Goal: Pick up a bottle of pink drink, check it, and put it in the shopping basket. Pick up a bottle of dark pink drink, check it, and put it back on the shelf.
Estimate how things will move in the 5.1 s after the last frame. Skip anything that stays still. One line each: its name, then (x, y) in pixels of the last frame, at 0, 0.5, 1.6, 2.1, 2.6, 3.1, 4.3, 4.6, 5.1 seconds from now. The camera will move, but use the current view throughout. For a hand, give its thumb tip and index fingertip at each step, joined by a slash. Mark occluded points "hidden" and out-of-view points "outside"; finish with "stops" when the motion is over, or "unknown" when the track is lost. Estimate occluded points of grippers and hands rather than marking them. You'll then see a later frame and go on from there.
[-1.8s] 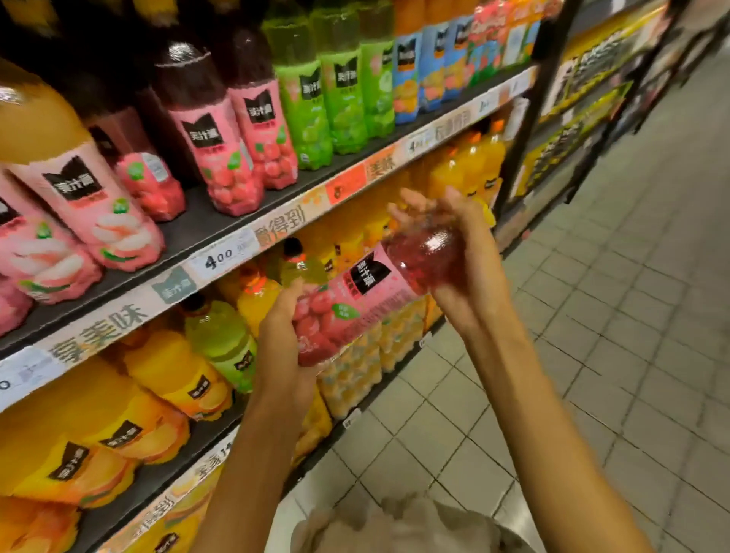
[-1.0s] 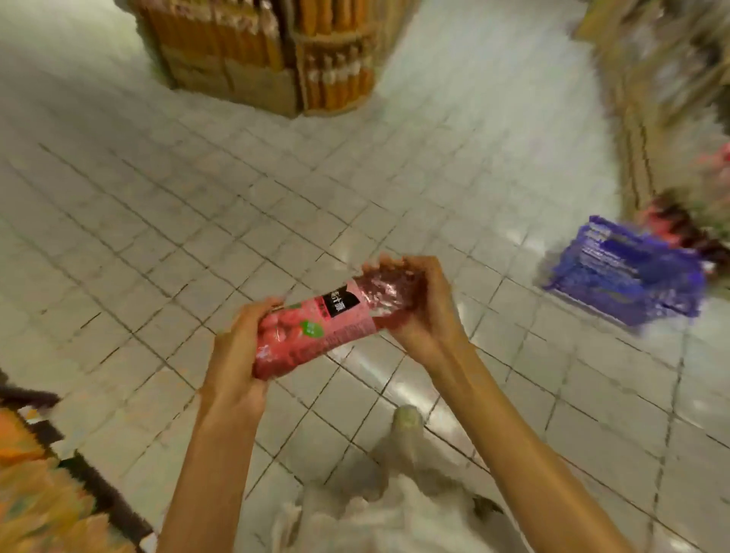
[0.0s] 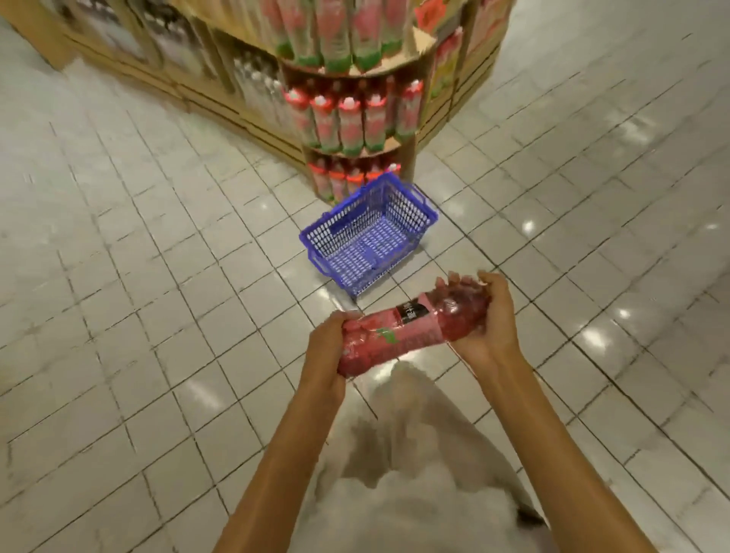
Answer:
pink-label grape drink bottle: (413, 325) (368, 198) (362, 267) (359, 231) (359, 231) hidden hidden hidden hidden
left hand: (355, 317)/(364, 317) (341, 197)/(350, 200) (347, 266)/(343, 271) (354, 181)/(360, 179) (394, 182)/(402, 193) (520, 531)/(508, 533) unknown
right hand: (467, 270)/(467, 279) (396, 170)/(392, 169) (379, 260)/(379, 258) (389, 185)/(386, 182) (435, 261)/(438, 254) outside unknown

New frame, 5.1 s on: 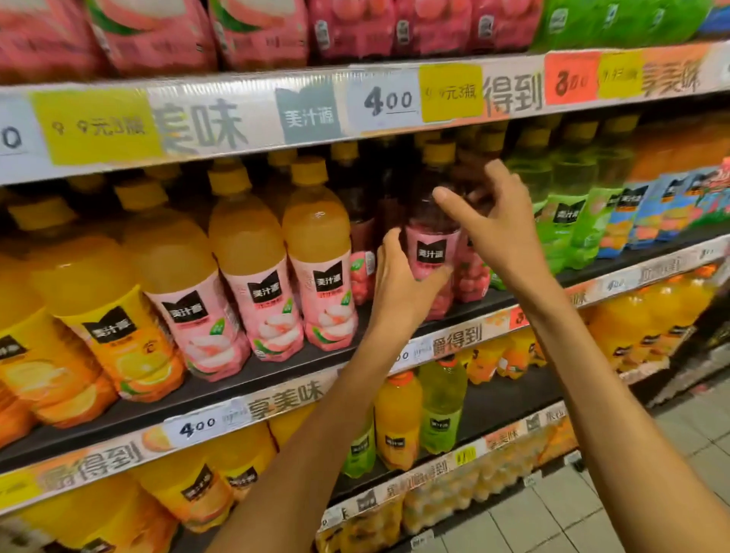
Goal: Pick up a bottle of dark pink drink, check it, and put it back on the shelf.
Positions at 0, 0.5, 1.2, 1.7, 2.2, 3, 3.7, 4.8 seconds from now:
pink-label grape drink bottle: (432, 237) (448, 272) (473, 355) (516, 333) (482, 311) (450, 244) (422, 237) (435, 236)
pink-label grape drink bottle: (473, 245) (473, 245) (473, 245) (473, 245) (473, 245) (473, 245) (473, 245) (501, 229)
left hand: (450, 266)/(403, 226) (459, 318)/(451, 285) (444, 339)/(484, 368) (475, 323)/(555, 371) (497, 315)/(518, 341) (452, 286)/(417, 244) (437, 265)/(415, 260) (450, 290)/(394, 247)
right hand: (433, 194)/(453, 182) (441, 190)/(440, 176) (461, 228)/(445, 260) (487, 217)/(463, 242) (446, 193)/(433, 220) (439, 193)/(428, 204) (426, 187)/(430, 155) (492, 155)/(500, 168)

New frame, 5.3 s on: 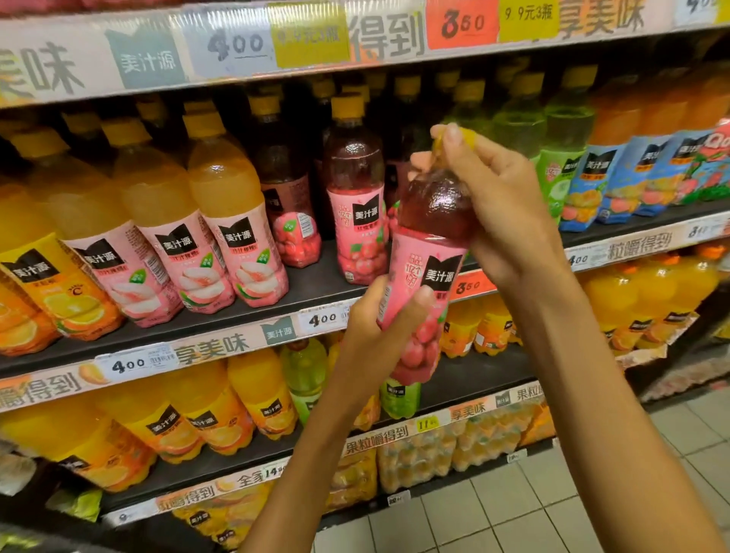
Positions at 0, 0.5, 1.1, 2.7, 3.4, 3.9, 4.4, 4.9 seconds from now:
pink-label grape drink bottle: (429, 262) (464, 277) (533, 274) (506, 278) (491, 244) (508, 249) (505, 252) (505, 259)
left hand: (434, 287)/(429, 300) (428, 291)/(464, 320) (474, 285)/(528, 312) (547, 295)/(561, 282) (483, 299)/(453, 249) (528, 317)/(492, 272) (485, 279)/(489, 289) (456, 267)/(510, 293)
right hand: (442, 131)/(425, 143) (461, 154)/(439, 196) (493, 173)/(497, 193) (442, 187)/(440, 196) (491, 246)/(468, 196) (482, 181)/(470, 179) (475, 165)/(464, 165) (468, 152)/(455, 168)

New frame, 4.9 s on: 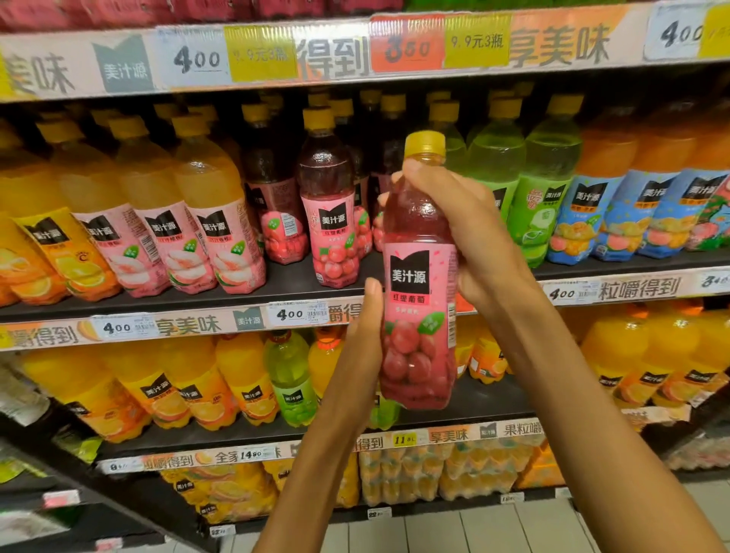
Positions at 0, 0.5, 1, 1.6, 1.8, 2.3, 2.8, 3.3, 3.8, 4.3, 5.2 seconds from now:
pink-label grape drink bottle: (419, 276) (426, 294) (424, 299) (424, 285) (421, 288) (413, 272) (417, 235) (421, 244) (400, 268) (395, 252) (406, 284)
left hand: (379, 278)/(438, 313) (396, 286)/(447, 322) (387, 287)/(465, 341) (407, 278)/(450, 303) (392, 283)/(456, 309) (371, 274)/(430, 313) (428, 299)/(407, 257) (409, 304)/(423, 278) (368, 271)/(425, 306) (396, 265)/(409, 305) (373, 275)/(425, 258)
right hand: (401, 171)/(394, 185) (421, 174)/(395, 196) (418, 176)/(378, 205) (418, 164)/(378, 189) (415, 164)/(381, 194) (402, 166)/(387, 184) (396, 192)/(393, 165) (419, 167)/(389, 146) (420, 145)/(381, 164) (406, 143)/(381, 167) (389, 200)/(361, 233)

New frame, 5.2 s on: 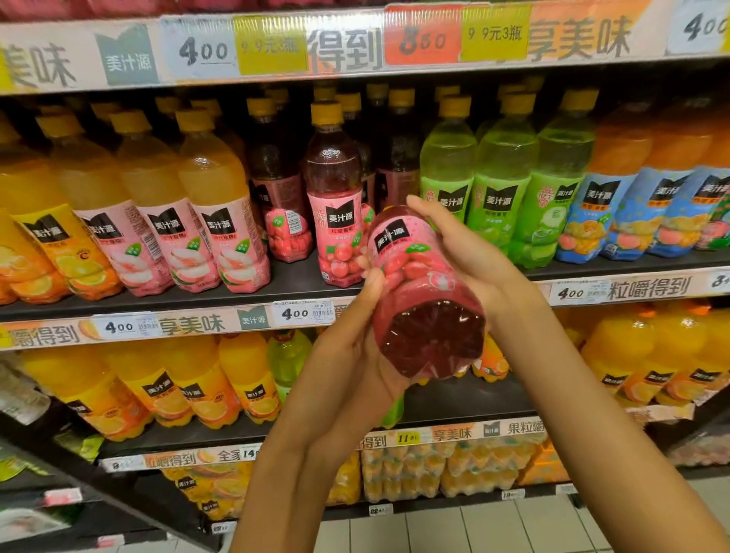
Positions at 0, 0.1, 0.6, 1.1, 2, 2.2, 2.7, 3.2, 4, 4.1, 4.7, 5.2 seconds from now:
pink-label grape drink bottle: (417, 285) (418, 284) (429, 272) (432, 246) (461, 287) (450, 274) (442, 281) (434, 272) (427, 271) (431, 260) (419, 270) (424, 274)
left hand: (387, 276)/(438, 259) (380, 273)/(445, 259) (421, 278)/(470, 284) (459, 320)/(438, 274) (477, 374)/(467, 316) (454, 322)/(456, 292) (398, 282)/(470, 329) (420, 284)/(454, 300) (397, 273)/(460, 315) (403, 266)/(444, 310) (433, 312)/(413, 260) (439, 349)/(438, 298)
right hand: (399, 198)/(369, 231) (400, 202)/(373, 235) (419, 161)/(394, 178) (423, 187)/(412, 153) (474, 185)/(400, 180) (432, 176)/(409, 178) (444, 142)/(401, 171) (439, 147)/(394, 158) (421, 159)/(397, 175) (424, 161)/(403, 166) (383, 261)/(379, 233) (411, 187)/(383, 170)

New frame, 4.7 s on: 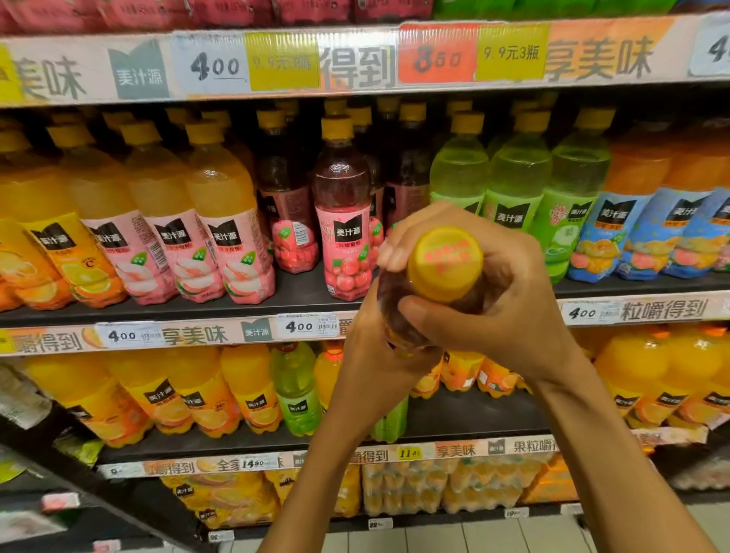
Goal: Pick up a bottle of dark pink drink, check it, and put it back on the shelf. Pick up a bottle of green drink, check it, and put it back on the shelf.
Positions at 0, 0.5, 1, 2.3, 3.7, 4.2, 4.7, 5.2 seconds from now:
pink-label grape drink bottle: (428, 291) (434, 298) (423, 285) (429, 287) (419, 223) (409, 219) (401, 210) (401, 208)
left hand: (441, 332)/(421, 278) (448, 375)/(447, 321) (390, 300)/(445, 321) (435, 311)/(471, 331) (427, 293)/(382, 247) (422, 292)/(378, 257) (412, 280)/(373, 253) (417, 292)/(387, 255)
right hand: (393, 286)/(389, 256) (424, 212)/(394, 189) (455, 169)/(410, 175) (411, 179)/(394, 200) (391, 189)/(417, 154) (402, 199)/(434, 150) (399, 194)/(426, 170) (443, 163)/(479, 165)

